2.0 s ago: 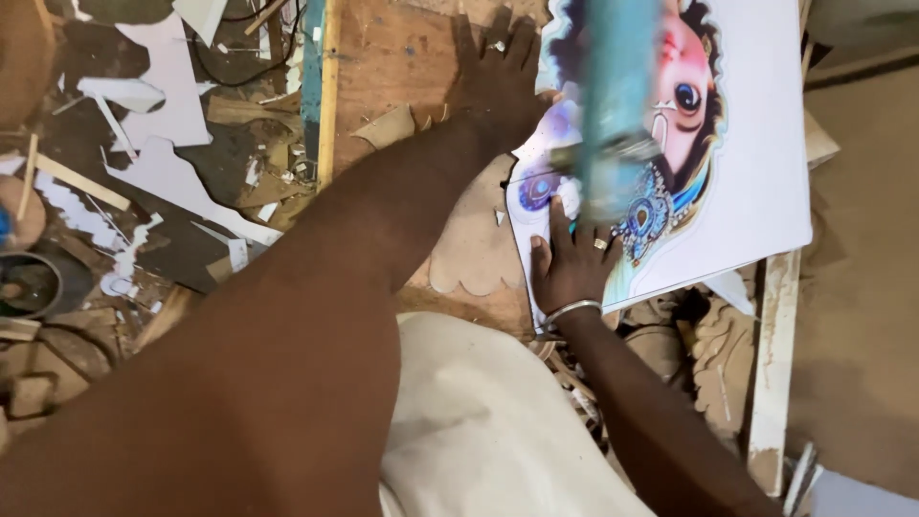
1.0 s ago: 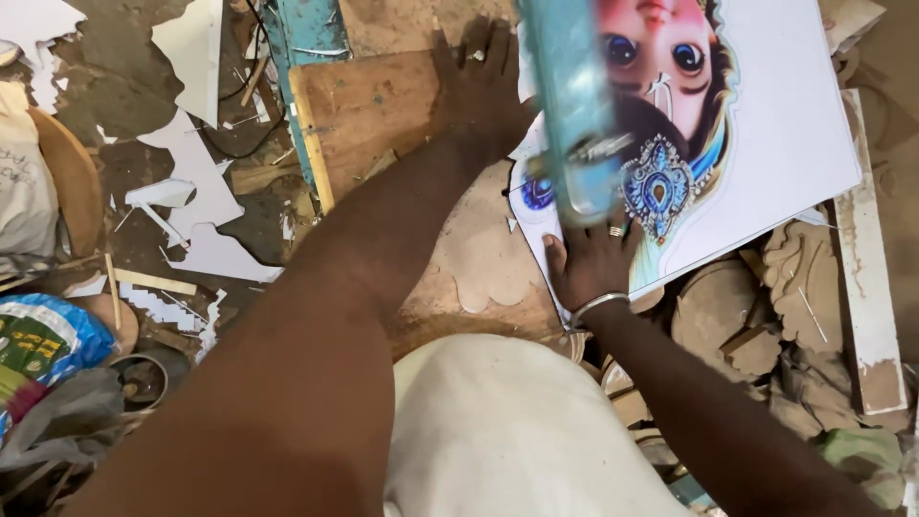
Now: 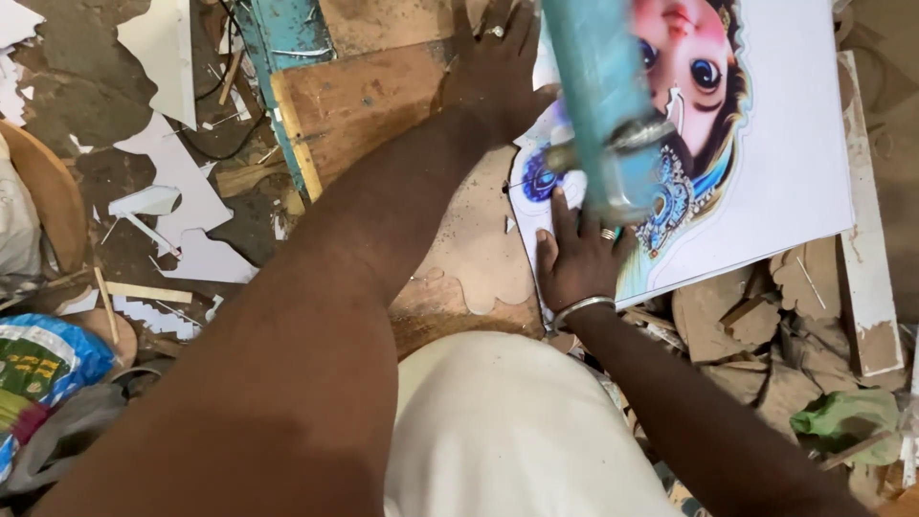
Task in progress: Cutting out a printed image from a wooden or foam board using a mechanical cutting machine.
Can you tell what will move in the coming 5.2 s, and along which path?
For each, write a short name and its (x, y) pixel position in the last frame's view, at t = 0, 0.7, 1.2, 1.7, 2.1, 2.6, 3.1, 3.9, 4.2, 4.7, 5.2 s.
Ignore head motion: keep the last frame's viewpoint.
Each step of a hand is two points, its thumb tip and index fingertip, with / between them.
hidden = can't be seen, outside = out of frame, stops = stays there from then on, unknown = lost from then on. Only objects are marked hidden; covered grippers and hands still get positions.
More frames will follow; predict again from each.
white board with printed Krishna image: (682, 52) (671, 70) (680, 90) (688, 107) (689, 112) (702, 128) (714, 145) (721, 170) (741, 188) (753, 193) (734, 177)
left hand: (556, 85)/(534, 15) (535, 88)/(543, 46) (548, 88)/(559, 61) (588, 80)/(589, 46) (586, 68)/(586, 40) (507, 107)/(509, 85) (568, 53)/(565, 36) (481, 214)/(458, 163) (495, 217)/(476, 166) (494, 201)/(480, 150) (497, 197)/(489, 146)
right hand: (543, 234)/(560, 190) (522, 233)/(542, 193) (509, 231)/(535, 192) (504, 224)/(547, 192) (498, 220)/(540, 187) (511, 214)/(537, 171) (510, 210)/(544, 165) (507, 199)/(540, 153) (536, 178)/(544, 129) (576, 137)/(581, 84) (595, 85)/(604, 28)

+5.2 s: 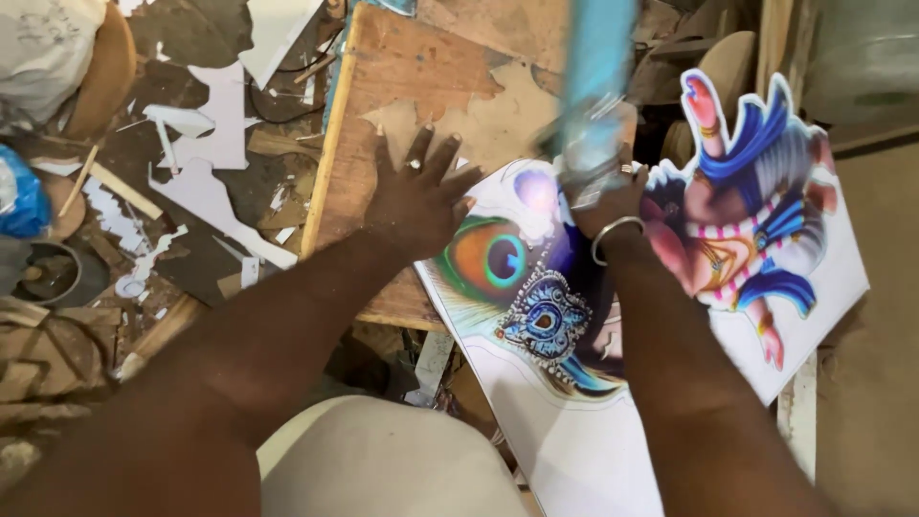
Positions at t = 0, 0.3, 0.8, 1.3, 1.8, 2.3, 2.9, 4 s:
white board with printed Krishna image: (649, 273) (646, 279) (645, 291) (637, 299) (636, 316) (629, 330) (609, 344) (513, 368)
left hand: (468, 205)/(476, 169) (465, 194)/(475, 155) (464, 182)/(478, 149) (470, 176)/(485, 147) (475, 168)/(490, 139) (481, 165)/(498, 133) (475, 142)/(489, 109) (453, 116)/(479, 87)
right hand: (562, 184)/(578, 150) (556, 178)/(588, 145) (563, 176)/(586, 155) (562, 187)/(597, 170) (569, 195)/(606, 192) (571, 196)/(610, 177) (561, 192)/(602, 183) (531, 201)/(569, 195)

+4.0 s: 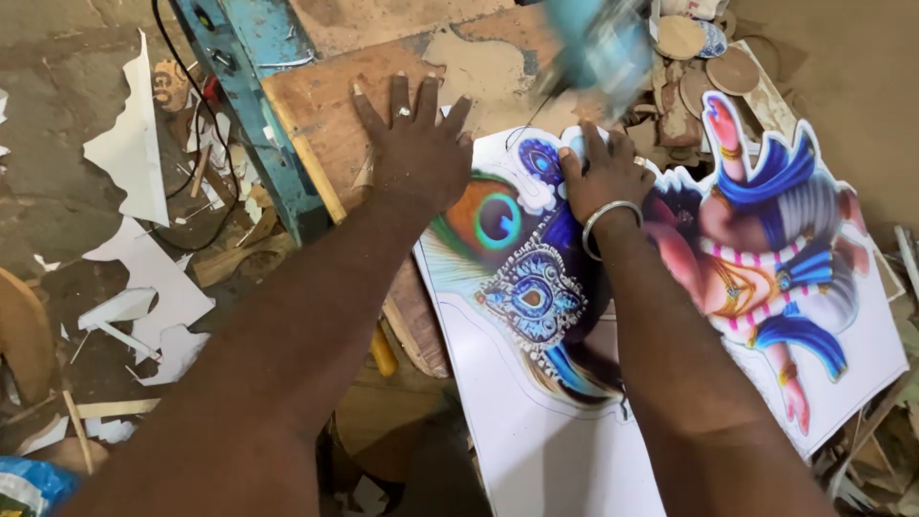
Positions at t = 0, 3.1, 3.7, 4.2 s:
white board with printed Krishna image: (668, 302) (570, 371) (559, 375) (565, 377)
left hand: (464, 139)/(461, 95) (493, 105)/(489, 65) stops
right hand: (563, 155)/(586, 124) (552, 188)/(591, 169) (551, 191)/(589, 172) (551, 194)/(584, 172)

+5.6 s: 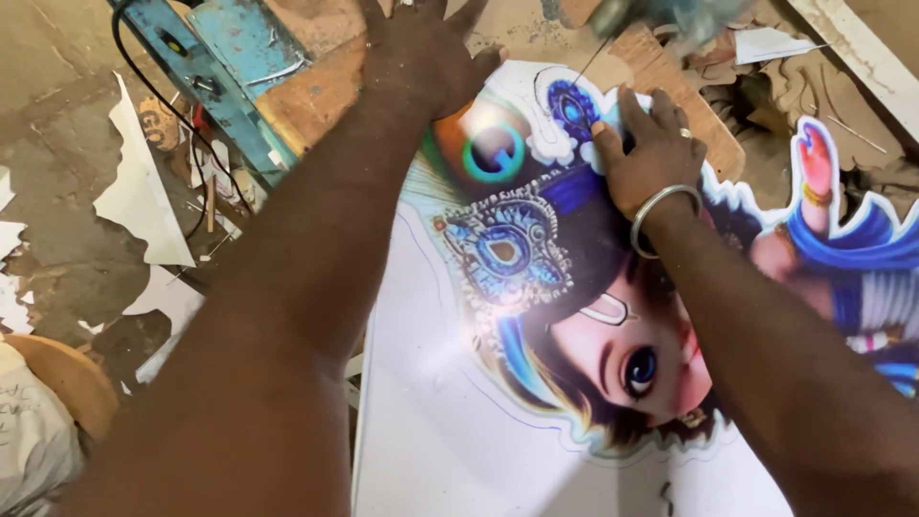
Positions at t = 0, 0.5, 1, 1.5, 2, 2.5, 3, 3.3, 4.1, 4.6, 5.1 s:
white board with printed Krishna image: (672, 330) (680, 321) (692, 295) (695, 282) (699, 275) (700, 271) (708, 258) (714, 249) (756, 176) (712, 99) (690, 47)
left hand: (496, 53)/outside (494, 48)/outside (487, 38)/outside (483, 34)/outside unknown
right hand: (598, 131)/(625, 90) (596, 126)/(623, 82) (601, 108)/(624, 62) (600, 97)/(621, 53) (596, 91)/(615, 48) (592, 91)/(613, 59) (592, 84)/(611, 57) (591, 85)/(604, 53) (571, 81)/(562, 26) (516, 74)/(502, 39) (506, 48)/(484, 38)

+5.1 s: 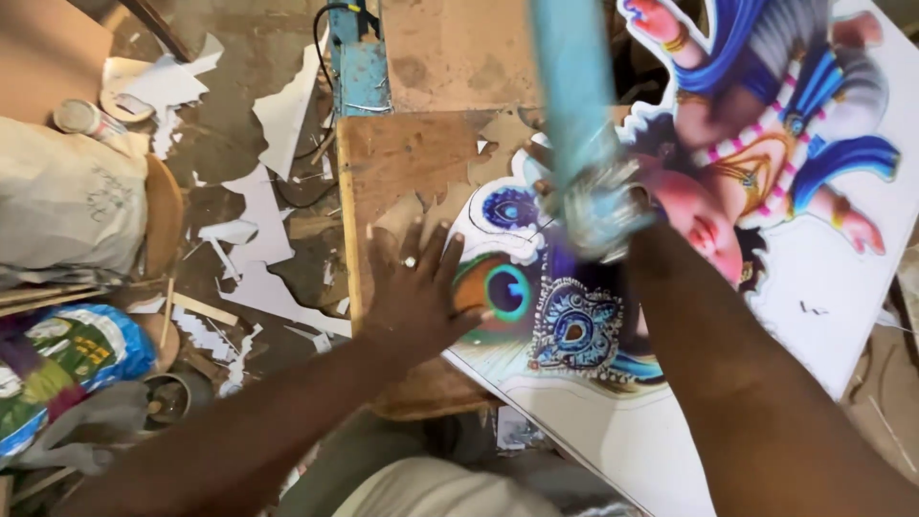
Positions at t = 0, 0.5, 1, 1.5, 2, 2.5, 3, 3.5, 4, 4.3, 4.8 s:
white board with printed Krishna image: (704, 241) (677, 217) (669, 218) (668, 230) (664, 238) (658, 221) (662, 207) (676, 194) (692, 161) (665, 119) (665, 134)
left hand: (482, 310)/(457, 234) (486, 291)/(475, 223) (484, 290)/(471, 212) (476, 288)/(469, 214) (474, 286)/(471, 211) (489, 297)/(468, 219) (505, 302)/(474, 234) (508, 295)/(474, 230) (510, 297)/(472, 232) stops
right hand: (577, 164)/(566, 147) (581, 204)/(571, 181) (553, 176)/(545, 142) (536, 181)/(536, 136) (531, 181)/(530, 134) (525, 177)/(520, 134) (524, 182)/(505, 141) (719, 250)/(731, 226) (884, 249)/(868, 268) (865, 173)/(854, 201) (637, 320)/(661, 282)

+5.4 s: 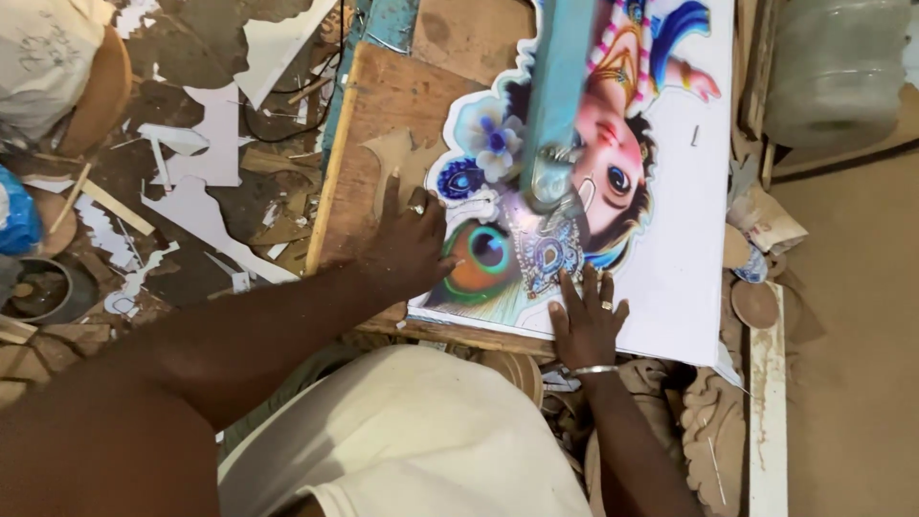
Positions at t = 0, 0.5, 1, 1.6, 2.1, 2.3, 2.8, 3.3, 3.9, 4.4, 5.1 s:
white board with printed Krishna image: (606, 149) (603, 147) (606, 154) (594, 144) (568, 112) (550, 101) (543, 93) (537, 93) (503, 88) (489, 96) (487, 93)
left hand: (456, 265)/(435, 213) (463, 194)/(464, 184) (511, 169)/(503, 121) (511, 174)/(505, 130) (492, 200)/(490, 156) (494, 209)/(487, 163) (495, 209)/(488, 170) (495, 210)/(489, 168) (489, 222)/(491, 182) stops
right hand: (551, 305)/(565, 272) (506, 280)/(530, 246) (504, 281)/(529, 249) (513, 284)/(535, 249) (538, 277)/(548, 250) (546, 262)/(552, 238) (525, 258)/(548, 228) (526, 262)/(542, 243) (521, 274)/(530, 245) (523, 280)/(535, 252) (528, 281)/(540, 256)

